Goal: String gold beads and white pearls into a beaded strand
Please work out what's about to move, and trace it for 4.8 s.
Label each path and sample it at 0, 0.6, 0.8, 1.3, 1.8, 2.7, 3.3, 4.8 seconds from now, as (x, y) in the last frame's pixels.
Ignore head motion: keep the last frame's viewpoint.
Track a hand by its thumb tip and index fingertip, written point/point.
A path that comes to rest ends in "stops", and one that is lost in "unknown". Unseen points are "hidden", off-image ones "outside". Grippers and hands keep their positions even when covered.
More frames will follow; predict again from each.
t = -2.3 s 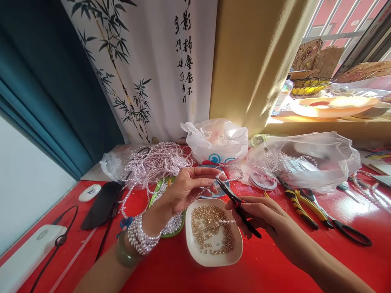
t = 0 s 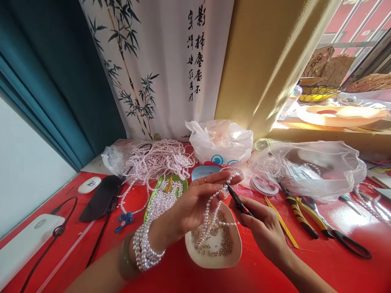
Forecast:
black-handled pliers: (239, 203) (239, 204) (238, 204) (239, 207) (240, 201) (248, 207) (250, 209) (300, 283)
long pearl strand: (218, 193) (218, 195) (218, 197) (222, 198) (218, 188) (226, 186) (228, 188) (226, 192)
left hand: (223, 188)/(230, 173) (223, 190)/(232, 174) (225, 192)/(233, 175) (228, 197)/(236, 178) (224, 186)/(232, 170) (221, 193)/(238, 176) (221, 193)/(239, 176) (226, 159)/(229, 156)
right hand: (236, 213)/(229, 208) (241, 215)/(228, 207) (239, 216)/(228, 206) (237, 218)/(228, 209) (242, 210)/(229, 200) (247, 211)/(239, 193) (247, 210)/(240, 197) (218, 192)/(207, 170)

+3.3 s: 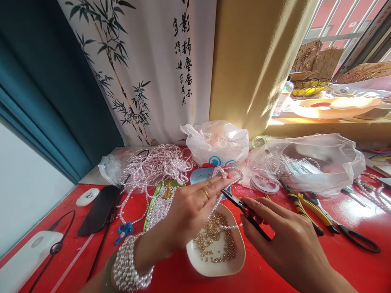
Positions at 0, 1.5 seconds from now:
black-handled pliers: (247, 212) (301, 288)
left hand: (216, 197)/(233, 178) (218, 162)/(222, 159)
right hand: (244, 212)/(237, 199) (213, 196)/(201, 174)

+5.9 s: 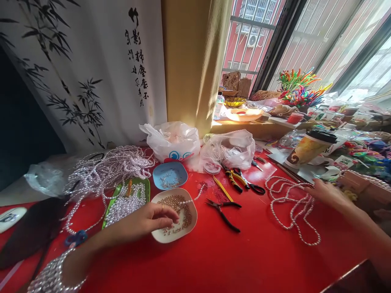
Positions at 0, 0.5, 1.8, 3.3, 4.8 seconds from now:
short strand of pearls and gold beads: (198, 195) (198, 195) (179, 175) (192, 160) (194, 161)
left hand: (175, 222)/(179, 221) (163, 209)/(168, 206) (167, 158)/(168, 157) (172, 175)/(176, 172) (174, 177)/(176, 179)

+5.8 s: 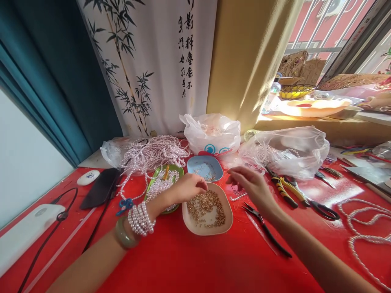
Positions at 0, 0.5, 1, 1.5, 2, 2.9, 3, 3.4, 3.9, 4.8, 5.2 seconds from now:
short strand of pearls and gold beads: (238, 195) (251, 189) (248, 187) (246, 188) stops
left hand: (206, 192)/(208, 192) (209, 208)/(213, 207) (210, 209)/(213, 210) (212, 182)/(210, 185) (209, 181)/(209, 183) (210, 183)/(209, 183) (210, 184)/(209, 184) (208, 182)/(207, 181) (210, 182)/(212, 181) (171, 191)/(176, 188) (177, 186)/(180, 187)
right hand: (231, 173)/(229, 175) (218, 181)/(216, 180) (215, 182)/(214, 184) (214, 191)/(216, 200) (216, 196)/(218, 204) (215, 196)/(216, 204) (215, 195)/(216, 203) (212, 194)/(211, 201) (211, 189)/(209, 195) (212, 189)/(211, 194) (212, 190)/(212, 197)

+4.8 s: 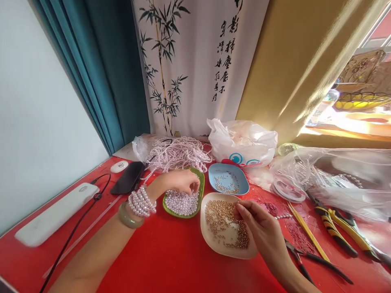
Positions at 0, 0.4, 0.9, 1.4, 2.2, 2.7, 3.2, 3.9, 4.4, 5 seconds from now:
short strand of pearls and gold beads: (283, 216) (283, 214) (283, 221) (283, 220) (285, 222) (262, 213) (264, 207) (244, 205) (247, 211) (244, 211)
left hand: (190, 196)/(195, 194) (197, 192)/(199, 194) (227, 196)/(229, 196) (229, 201)/(231, 199) (233, 203)/(234, 204) (227, 177)/(225, 181) (208, 164)/(207, 163) (219, 203)/(218, 205) (221, 209)/(219, 210) (216, 211)/(215, 214)
right hand: (238, 206)/(236, 211) (238, 207)/(237, 214) (233, 213)/(231, 221) (235, 217)/(235, 228) (233, 210)/(230, 219) (241, 204)/(239, 215) (263, 195)/(256, 206) (269, 204)/(273, 215) (276, 200)/(270, 210) (279, 204)/(271, 204)

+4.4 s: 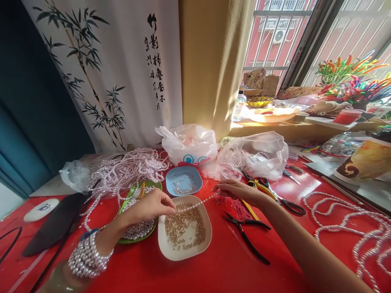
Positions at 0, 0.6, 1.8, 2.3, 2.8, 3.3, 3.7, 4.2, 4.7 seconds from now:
short strand of pearls and gold beads: (199, 203) (198, 204) (189, 226) (206, 182) (208, 184) (207, 189) stops
left hand: (176, 212)/(176, 213) (173, 215)/(174, 218) (185, 198)/(186, 198) (183, 216)/(187, 216) unknown
right hand: (218, 186)/(216, 195) (222, 188)/(218, 190) (178, 213)/(177, 214) (229, 158)/(225, 156) (192, 195)/(189, 195) (189, 207)/(191, 216) (190, 209)/(190, 217) (188, 208)/(188, 215) (187, 203)/(184, 205)

